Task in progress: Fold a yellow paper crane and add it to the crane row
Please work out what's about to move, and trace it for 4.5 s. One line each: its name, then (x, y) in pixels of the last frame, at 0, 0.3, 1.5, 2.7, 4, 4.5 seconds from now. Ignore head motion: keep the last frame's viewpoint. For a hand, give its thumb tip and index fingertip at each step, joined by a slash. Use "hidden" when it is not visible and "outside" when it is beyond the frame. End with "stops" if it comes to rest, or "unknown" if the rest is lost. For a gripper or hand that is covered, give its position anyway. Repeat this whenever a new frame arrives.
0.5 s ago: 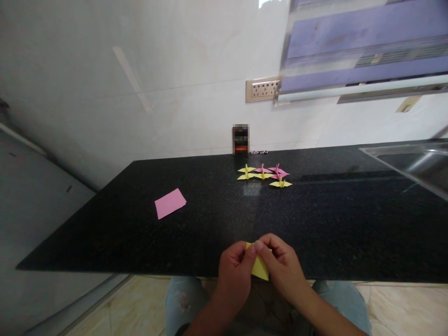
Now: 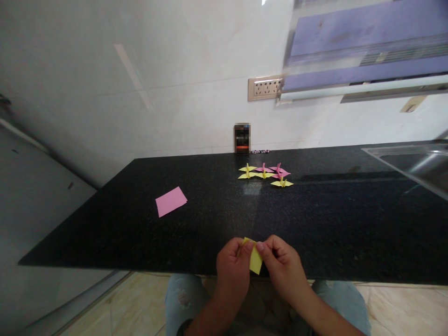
yellow origami paper: (254, 257) (250, 252) (255, 248) stops
left hand: (251, 242)/(253, 255) (243, 233)/(245, 245) (248, 237)/(253, 250) (260, 276)/(261, 260) (256, 278)/(259, 266) (255, 277)/(259, 267)
right hand: (259, 244)/(264, 258) (259, 248)/(264, 261) (265, 246)/(262, 250) (273, 264)/(268, 250) (273, 258)/(266, 255) (268, 246)/(268, 251)

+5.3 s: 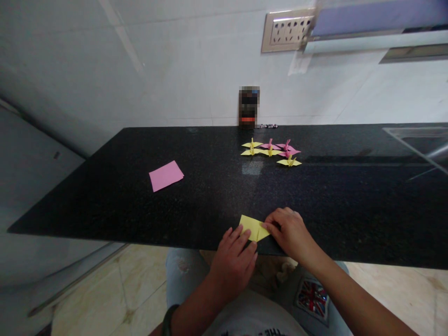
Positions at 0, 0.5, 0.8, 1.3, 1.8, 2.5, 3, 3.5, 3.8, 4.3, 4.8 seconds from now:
left hand: (255, 256)/(259, 246) (254, 255)/(258, 246) (258, 257)/(262, 240) (262, 256)/(263, 237) (262, 256)/(263, 237) (263, 256)/(264, 235) (263, 255)/(264, 237) (253, 257)/(256, 243) (257, 258)/(262, 242) (263, 262)/(264, 244) (264, 260)/(265, 243)
right hand: (266, 224)/(268, 227) (265, 224)/(268, 226) (265, 224)/(269, 226) (265, 223)/(268, 226) (266, 222)/(268, 225) (272, 246)/(264, 233) (285, 236)/(279, 223) (272, 241)/(263, 228) (272, 242)/(262, 229) (273, 241)/(263, 229) (283, 239)/(274, 227)

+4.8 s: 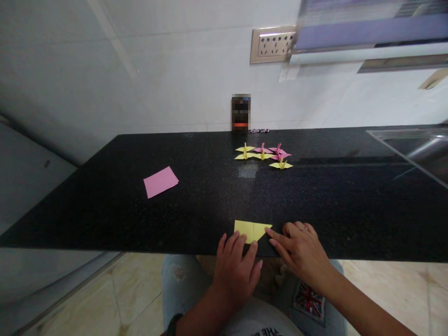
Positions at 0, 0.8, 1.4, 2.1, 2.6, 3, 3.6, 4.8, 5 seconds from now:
yellow origami paper: (251, 231) (253, 230) (250, 236) (254, 244) (251, 244) (250, 242) (254, 238) stops
left hand: (258, 262)/(259, 245) (256, 263)/(260, 247) (235, 243)/(240, 233) (243, 249)/(251, 243) (243, 261)/(252, 250) (232, 255)/(245, 242) (240, 259)/(252, 245) (244, 265)/(254, 256) (244, 265)/(253, 255)
right hand: (276, 240)/(268, 229) (263, 235)/(260, 226) (263, 239)/(262, 238) (271, 249)/(258, 241) (265, 263)/(253, 250) (264, 262)/(255, 256) (274, 253)/(262, 251) (262, 234)/(263, 238) (261, 232)/(262, 236)

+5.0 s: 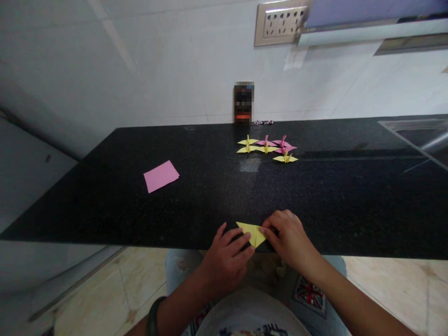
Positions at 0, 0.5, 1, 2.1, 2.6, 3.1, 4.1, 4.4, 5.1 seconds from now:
left hand: (246, 261)/(256, 251) (247, 261)/(256, 251) (246, 261)/(256, 252) (252, 259)/(262, 246) (253, 261)/(262, 244) (254, 261)/(262, 244) (253, 264)/(262, 247) (252, 265)/(260, 249) (254, 257)/(260, 251)
right hand: (265, 228)/(265, 232) (263, 227)/(265, 230) (262, 227)/(265, 230) (262, 227)/(265, 230) (262, 227)/(265, 230) (269, 258)/(261, 240) (264, 244)/(258, 225) (272, 252)/(265, 233) (269, 256)/(260, 238)

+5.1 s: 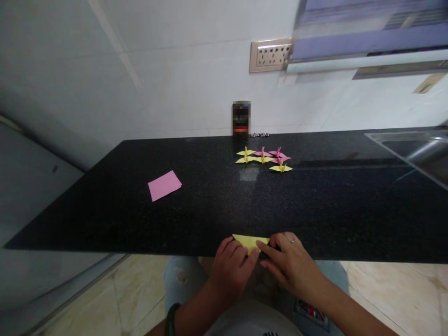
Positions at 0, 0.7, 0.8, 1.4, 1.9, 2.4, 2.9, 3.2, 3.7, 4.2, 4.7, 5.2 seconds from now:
yellow origami paper: (251, 243) (248, 228) (249, 229) (254, 246) (255, 243) (258, 235) (261, 242) (263, 244) (261, 240) (264, 235) (258, 226) (253, 222)
left hand: (253, 262)/(259, 256) (246, 230)/(247, 235) (245, 230)/(248, 239) (251, 226)/(257, 243) (248, 225)/(255, 239) (247, 226)/(256, 230) (248, 225)/(256, 231) (253, 229)/(264, 244) (249, 227)/(257, 237) (256, 235)/(260, 244) (255, 235)/(258, 241) (260, 238)/(263, 248)
right hand: (267, 261)/(259, 244) (256, 236)/(261, 248) (257, 239)/(259, 251) (261, 242)/(256, 241) (259, 240)/(254, 239) (260, 235)/(254, 231) (269, 239)/(253, 237) (272, 241)/(258, 237) (268, 240)/(258, 226) (268, 222)/(268, 230) (254, 238)/(254, 232) (254, 240)/(254, 232)

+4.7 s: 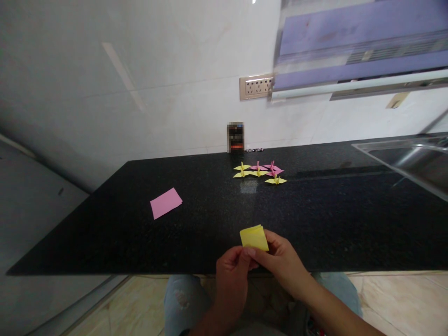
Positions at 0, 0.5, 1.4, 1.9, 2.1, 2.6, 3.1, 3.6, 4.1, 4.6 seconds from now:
yellow origami paper: (254, 239) (250, 235) (258, 249) (252, 246) (250, 245) (253, 250) (251, 250) (252, 251) (253, 256) (253, 255)
left hand: (252, 248)/(256, 254) (256, 251)/(260, 260) (264, 266)/(268, 277) (254, 248)/(259, 250) (253, 247)/(259, 250) (249, 244)/(261, 247) (243, 240)/(261, 248) (245, 240)/(263, 250) (246, 240)/(262, 246) (246, 242)/(262, 246)
right hand: (250, 251)/(251, 245) (250, 252)/(251, 245) (257, 236)/(263, 240) (257, 237)/(258, 235) (258, 237)/(259, 239) (258, 236)/(260, 242) (258, 240)/(258, 243) (257, 238)/(257, 243) (258, 241)/(257, 245) (259, 243)/(260, 248)

